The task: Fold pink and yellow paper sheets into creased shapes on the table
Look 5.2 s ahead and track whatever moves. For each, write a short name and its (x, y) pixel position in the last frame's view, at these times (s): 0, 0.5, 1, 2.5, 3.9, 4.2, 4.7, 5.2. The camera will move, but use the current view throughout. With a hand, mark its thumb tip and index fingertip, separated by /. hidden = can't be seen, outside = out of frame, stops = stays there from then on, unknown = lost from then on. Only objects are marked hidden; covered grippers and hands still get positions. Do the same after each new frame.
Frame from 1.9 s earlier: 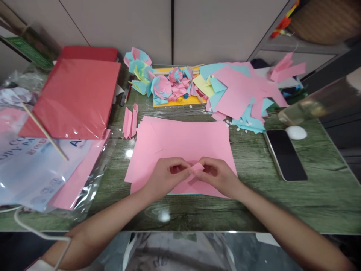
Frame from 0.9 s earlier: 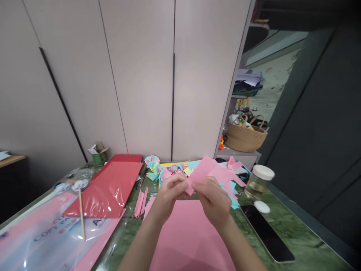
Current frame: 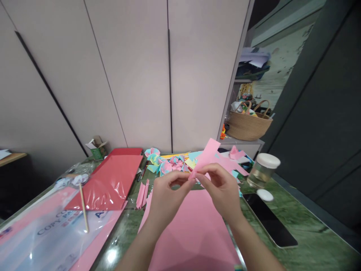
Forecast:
pink paper strip: (206, 157) (207, 156) (202, 155) (194, 156) (195, 156) (193, 157) (191, 158) (194, 158)
left hand: (196, 179)/(196, 180) (195, 178)/(196, 181) (194, 174)/(196, 180) (192, 175)/(186, 169) (194, 178)/(189, 170) (194, 179)/(189, 170) (198, 179)/(191, 172) (198, 181)/(192, 172)

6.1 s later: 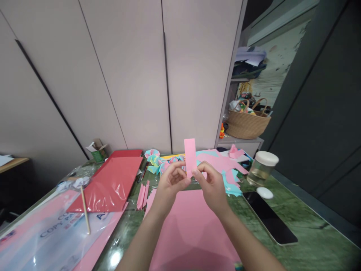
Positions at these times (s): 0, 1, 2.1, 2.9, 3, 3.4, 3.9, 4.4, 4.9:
pink paper strip: (190, 158) (179, 180) (191, 186) (191, 188) (191, 188) (192, 193) stops
left hand: (192, 179)/(188, 166) (176, 166)/(166, 159) (186, 176)/(185, 178) (187, 177)/(186, 176) (188, 177)/(186, 176) (188, 180)/(187, 181) stops
right hand: (194, 169)/(197, 178) (183, 180)/(184, 185) (191, 177)/(191, 180) (190, 179)/(188, 167) (190, 179)/(188, 168) (189, 184)/(187, 173) (192, 176)/(184, 173) (192, 175)/(185, 173) (193, 173)/(184, 171)

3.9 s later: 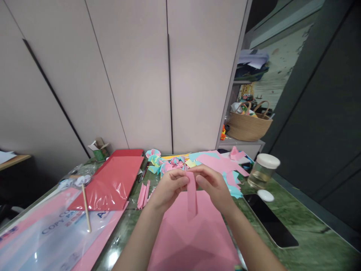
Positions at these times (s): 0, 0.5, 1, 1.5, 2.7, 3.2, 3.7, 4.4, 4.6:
left hand: (191, 178)/(190, 180) (190, 178)/(190, 179) (190, 178)/(188, 180) (189, 177)/(186, 174) (190, 175)/(189, 178) (189, 175)/(189, 180) (187, 174)/(187, 179) (187, 177)/(188, 181) (188, 176)/(188, 182)
right hand: (194, 176)/(187, 173) (195, 175)/(188, 174) (196, 174)/(187, 171) (196, 173)/(196, 167) (190, 178)/(193, 167) (191, 177)/(193, 167) (189, 177)/(191, 168) stops

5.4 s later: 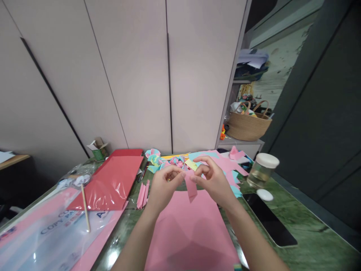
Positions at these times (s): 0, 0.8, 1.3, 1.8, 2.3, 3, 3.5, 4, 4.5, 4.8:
pink paper strip: (191, 185) (195, 159) (197, 158) (197, 158) (198, 160) (198, 161) (201, 157) (197, 160) stops
left hand: (185, 173)/(184, 178) (190, 181)/(190, 178) (188, 179)/(189, 178) (191, 178)/(186, 175) (192, 179)/(187, 175) (192, 176)/(188, 172) (194, 176)/(191, 177) (192, 175)/(190, 179) (191, 174)/(189, 178) (188, 173)/(185, 177)
right hand: (191, 176)/(194, 162) (199, 175)/(195, 174) (194, 175)/(195, 175) (193, 173)/(203, 166) (193, 172)/(204, 165) (191, 172)/(203, 164) (196, 168)/(205, 161) (192, 170)/(202, 162) (192, 172)/(197, 162) (192, 173)/(196, 158)

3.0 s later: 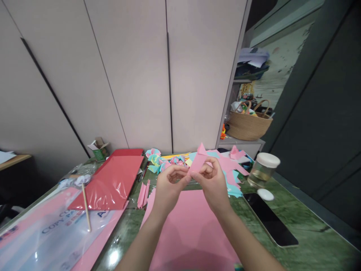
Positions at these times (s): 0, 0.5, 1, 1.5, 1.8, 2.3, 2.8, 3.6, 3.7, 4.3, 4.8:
pink paper strip: (198, 161) (202, 157) (198, 159) (197, 161) (195, 160) (191, 169) (192, 173) (197, 171) stops
left hand: (192, 176)/(188, 172) (194, 176)/(191, 177) (192, 174)/(190, 178) (191, 173)/(189, 178) (188, 173)/(185, 177) (180, 177)/(178, 179) (180, 180)/(178, 182) (182, 174)/(186, 175) (183, 178)/(188, 174) (184, 177)/(187, 177) (182, 175)/(184, 179)
right hand: (191, 172)/(203, 164) (196, 168)/(205, 161) (193, 170)/(202, 162) (192, 172)/(197, 162) (192, 172)/(197, 158) (208, 168)/(203, 163) (209, 168)/(205, 161) (209, 172)/(209, 173) (211, 175)/(210, 175) stops

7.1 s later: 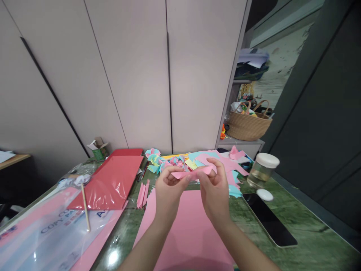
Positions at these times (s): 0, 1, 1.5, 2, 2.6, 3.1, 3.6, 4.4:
left hand: (190, 175)/(182, 172) (186, 173)/(180, 175) (186, 172)/(182, 170) (187, 171)/(185, 168) (185, 169)/(185, 168) (188, 171)/(185, 165) (188, 170)/(186, 168) (185, 169)/(183, 163)
right hand: (199, 171)/(208, 161) (199, 168)/(203, 162) (199, 167)/(203, 163) (199, 166)/(199, 170) (200, 165)/(199, 171) (199, 165)/(199, 173) (190, 171)/(192, 171) (199, 167)/(200, 176)

